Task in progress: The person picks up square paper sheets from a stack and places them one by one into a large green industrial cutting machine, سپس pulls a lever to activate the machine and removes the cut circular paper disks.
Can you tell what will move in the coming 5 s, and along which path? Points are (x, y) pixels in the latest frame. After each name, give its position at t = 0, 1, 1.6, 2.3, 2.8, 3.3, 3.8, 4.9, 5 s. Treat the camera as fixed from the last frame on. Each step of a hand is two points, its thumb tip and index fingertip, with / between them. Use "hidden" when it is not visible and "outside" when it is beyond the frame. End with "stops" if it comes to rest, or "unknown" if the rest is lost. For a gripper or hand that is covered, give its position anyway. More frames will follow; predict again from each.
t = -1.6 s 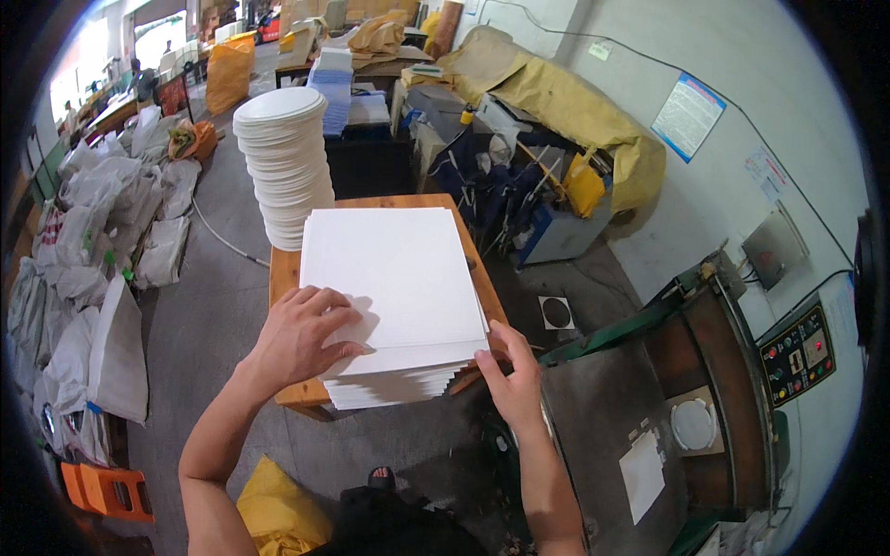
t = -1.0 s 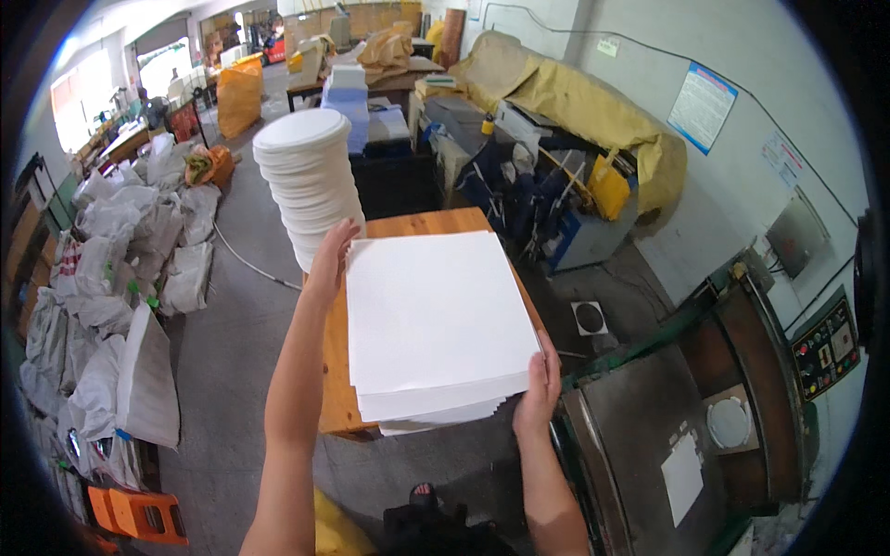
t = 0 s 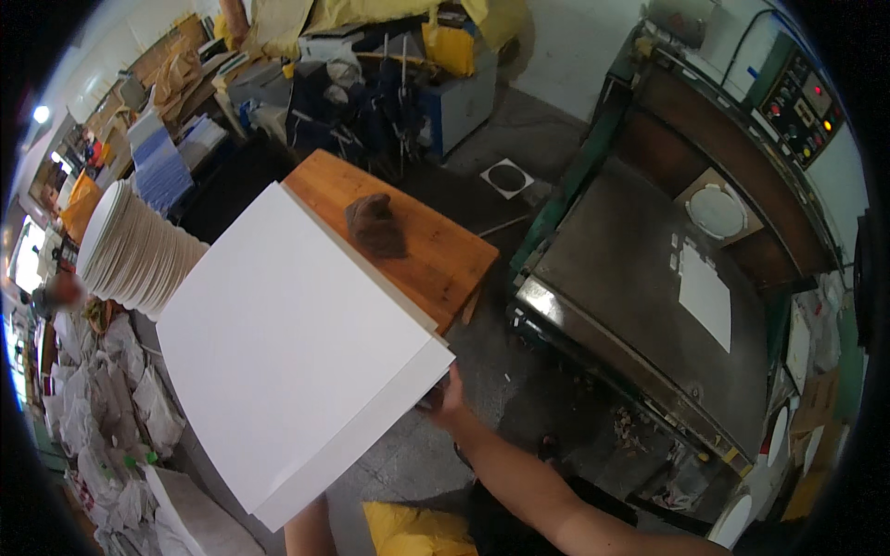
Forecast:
white paper sheet with round disk: (705, 295) (705, 295) (705, 295) (705, 295) (705, 295) (705, 295) (715, 289) (782, 446) (773, 460)
white paper sheet with round disk: (285, 347) (285, 347) (216, 425) (616, 393) (585, 326) (629, 394) (695, 389) (704, 295) (710, 297)
left hand: (274, 451)/(295, 442) (198, 414)/(230, 418) (187, 474)/(191, 453) (576, 437)/(567, 411) (555, 387)/(544, 360) (588, 448)/(577, 430) (673, 421)/(658, 410) (719, 332)/(722, 308) (725, 335)/(726, 313)
right hand: (454, 359)/(427, 372) (543, 444)/(547, 434) (595, 463)/(592, 467) (596, 503)/(596, 502) (627, 506)/(620, 510) (735, 341)/(729, 344) (727, 309)/(719, 308) (767, 493)/(769, 487) (761, 502)/(758, 495)

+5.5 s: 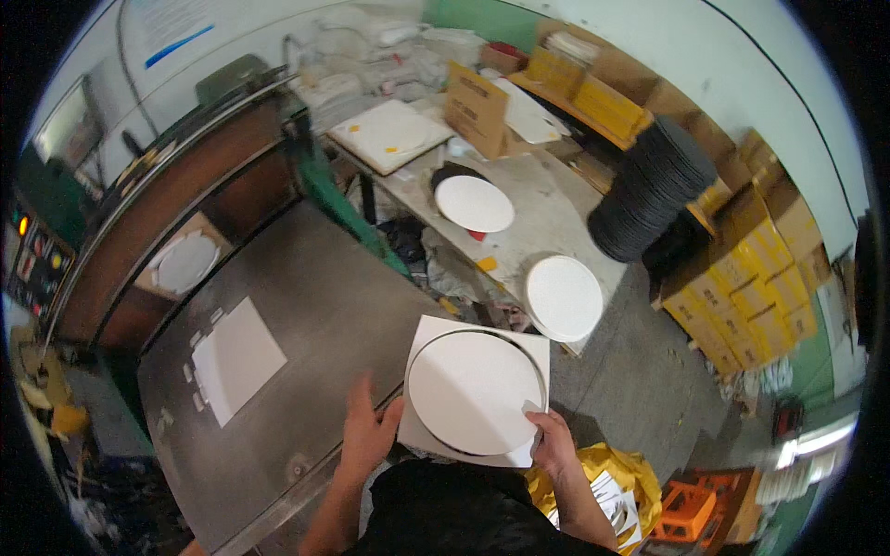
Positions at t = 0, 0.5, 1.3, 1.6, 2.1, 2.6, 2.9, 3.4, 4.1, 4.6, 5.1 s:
white paper sheet with round disk: (476, 392) (569, 375) (564, 299) (564, 290) stops
white paper sheet with round disk: (238, 359) (238, 359) (238, 359) (238, 359) (238, 359) (238, 359) (238, 359) (244, 347) (340, 286) (399, 325) (445, 390)
white paper sheet with round disk: hidden hidden hidden hidden hidden hidden hidden (316, 503) (236, 364) (232, 366) (233, 359)
white paper offcut frame: hidden (614, 437) (619, 493) hidden hidden hidden hidden hidden hidden hidden hidden
left hand: (393, 399)/(379, 386) (523, 382)/(521, 371) (528, 314)/(515, 311) (408, 412)/(399, 405) unknown
right hand: (530, 416)/(523, 407) (618, 433)/(609, 433) (560, 462)/(566, 458) (532, 394)/(536, 392) (398, 438)/(399, 427) (423, 456)/(425, 445) (374, 448)/(375, 445) (273, 319)/(280, 316) (392, 282)/(388, 274) (454, 338)/(459, 323) (504, 404)/(501, 396)

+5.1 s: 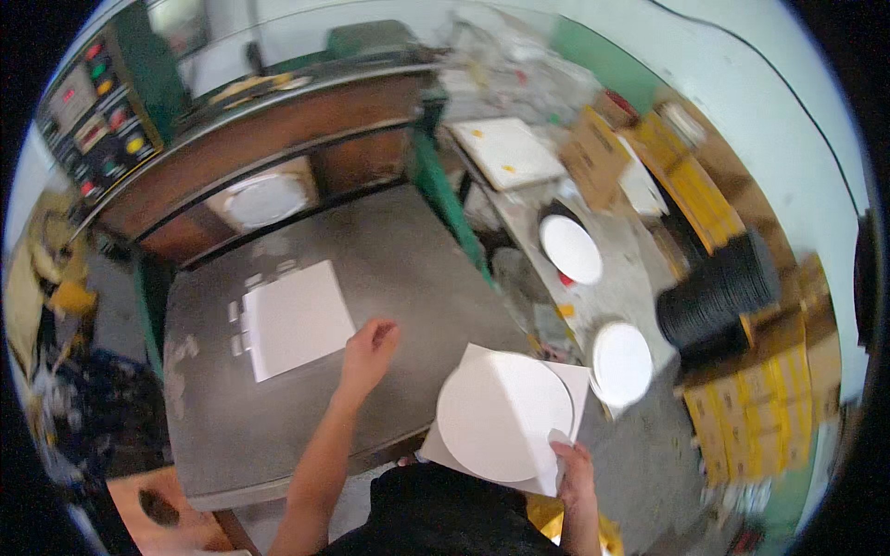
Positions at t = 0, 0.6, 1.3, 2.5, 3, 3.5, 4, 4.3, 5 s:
white paper sheet with round disk: (505, 417) (610, 378) (626, 362) hidden (620, 359) stops
white paper sheet with round disk: (298, 318) (298, 318) (298, 318) (298, 318) (298, 318) (298, 318) (301, 295) (438, 265) (531, 372)
white paper sheet with round disk: hidden hidden hidden hidden hidden (311, 497) (318, 410) (290, 322) (286, 321)
white paper offcut frame: hidden (650, 485) outside hidden hidden hidden hidden hidden hidden
left hand: (398, 335)/(393, 334) (556, 376)/(554, 369) (580, 357)/(572, 356) unknown
right hand: (557, 445)/(553, 437) (649, 508)/(642, 507) (535, 527)/(536, 530) (422, 458)/(424, 454) (427, 464)/(432, 455) (346, 302)/(355, 300) (353, 281)/(347, 278) (498, 285)/(491, 272) (583, 410)/(587, 396)

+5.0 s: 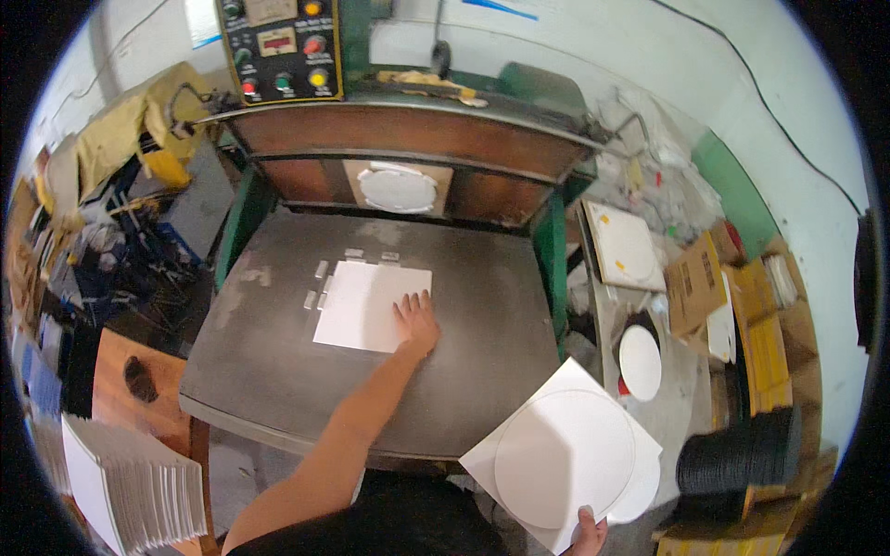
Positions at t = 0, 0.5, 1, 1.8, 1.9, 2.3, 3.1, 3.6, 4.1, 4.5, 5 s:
white paper sheet with round disk: (563, 456) (558, 494) (636, 490) (633, 479) stops
white paper sheet with round disk: (374, 306) (388, 314) (388, 314) (388, 314) (388, 314) (388, 314) (388, 314) (388, 314) (376, 307) (403, 286) (558, 390)
white paper sheet with round disk: hidden hidden hidden hidden hidden (90, 503) (119, 535) (142, 422) (341, 464) (368, 383) (379, 308)
left hand: (434, 322)/(424, 291) (511, 457)/(512, 454) (600, 476)/(603, 468) (549, 471)/(549, 461) (496, 464)/(494, 452) (146, 536)/(141, 532) unknown
right hand: (586, 507)/(594, 498) (548, 542)/(549, 532) outside outside (532, 546)/(529, 551) (471, 500)/(476, 506) (444, 508)/(451, 516) (397, 494)/(397, 477) (425, 309)/(428, 310) (449, 296)/(443, 293) (585, 437)/(589, 420)

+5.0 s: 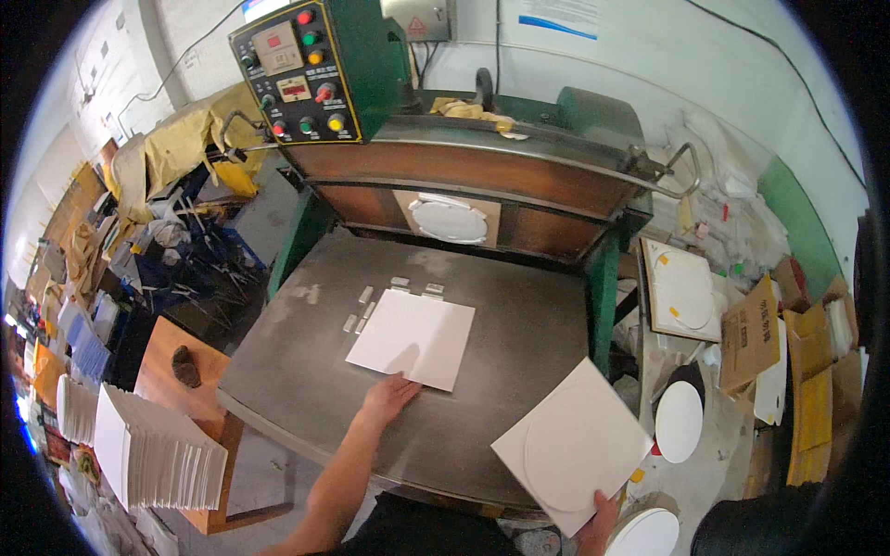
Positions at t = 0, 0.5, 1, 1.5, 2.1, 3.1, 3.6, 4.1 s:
white paper sheet with round disk: (573, 445) (550, 496) outside outside (647, 550) hidden hidden (642, 539)
white paper sheet: hidden hidden hidden hidden hidden (109, 459) (118, 457) (136, 496)
left hand: (400, 376)/(406, 373) (465, 352)/(457, 329) (484, 491)/(491, 495) (556, 554)/(571, 547) (615, 515)/(618, 505) (143, 507)/(140, 505) (124, 503)/(126, 499) (131, 536)/(135, 528)
right hand: (596, 495)/(606, 476) (573, 547)/(587, 532) outside outside outside (491, 532)/(493, 530) (428, 514)/(435, 513) (430, 531)/(437, 530)

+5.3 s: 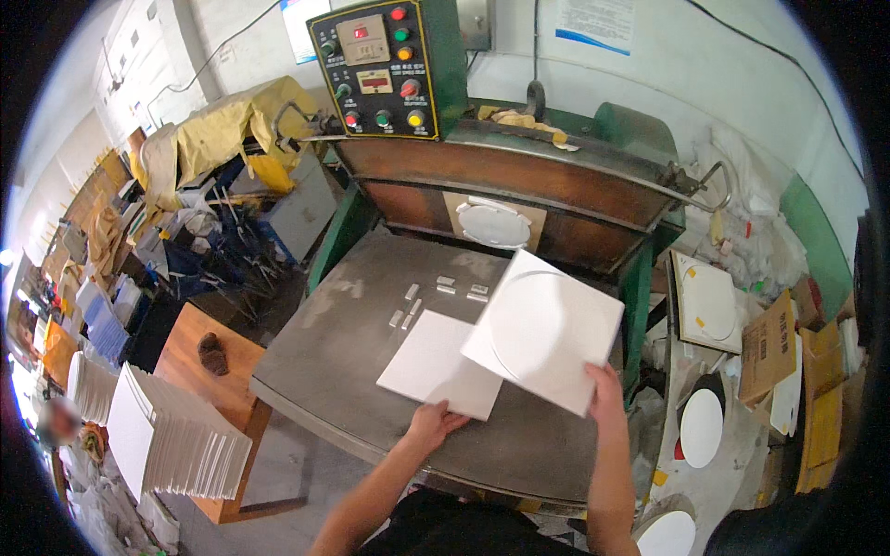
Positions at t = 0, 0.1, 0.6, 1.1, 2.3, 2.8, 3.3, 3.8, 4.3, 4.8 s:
white paper sheet with round disk: (545, 331) (573, 360) (583, 485) (564, 545) (665, 553) (655, 550) stops
white paper sheet: (439, 364) (453, 339) (457, 335) (459, 330) stops
white paper sheet: hidden hidden hidden hidden hidden hidden (132, 437) (141, 464) (343, 447) (415, 441)
left hand: (445, 401)/(450, 396) (450, 377)/(454, 374) (504, 365)/(494, 340) (534, 415)/(531, 412) (638, 530)/(638, 520) (485, 519)/(488, 500) (142, 498)/(144, 498) (135, 503)/(136, 492) (290, 473)/(296, 458) (376, 472)/(385, 462)
right hand: (587, 369)/(583, 360) (610, 402)/(606, 390) (602, 531)/(608, 518) outside outside outside (467, 522)/(471, 519) (455, 510)/(456, 513) (514, 364)/(515, 360) (498, 334)/(497, 335)

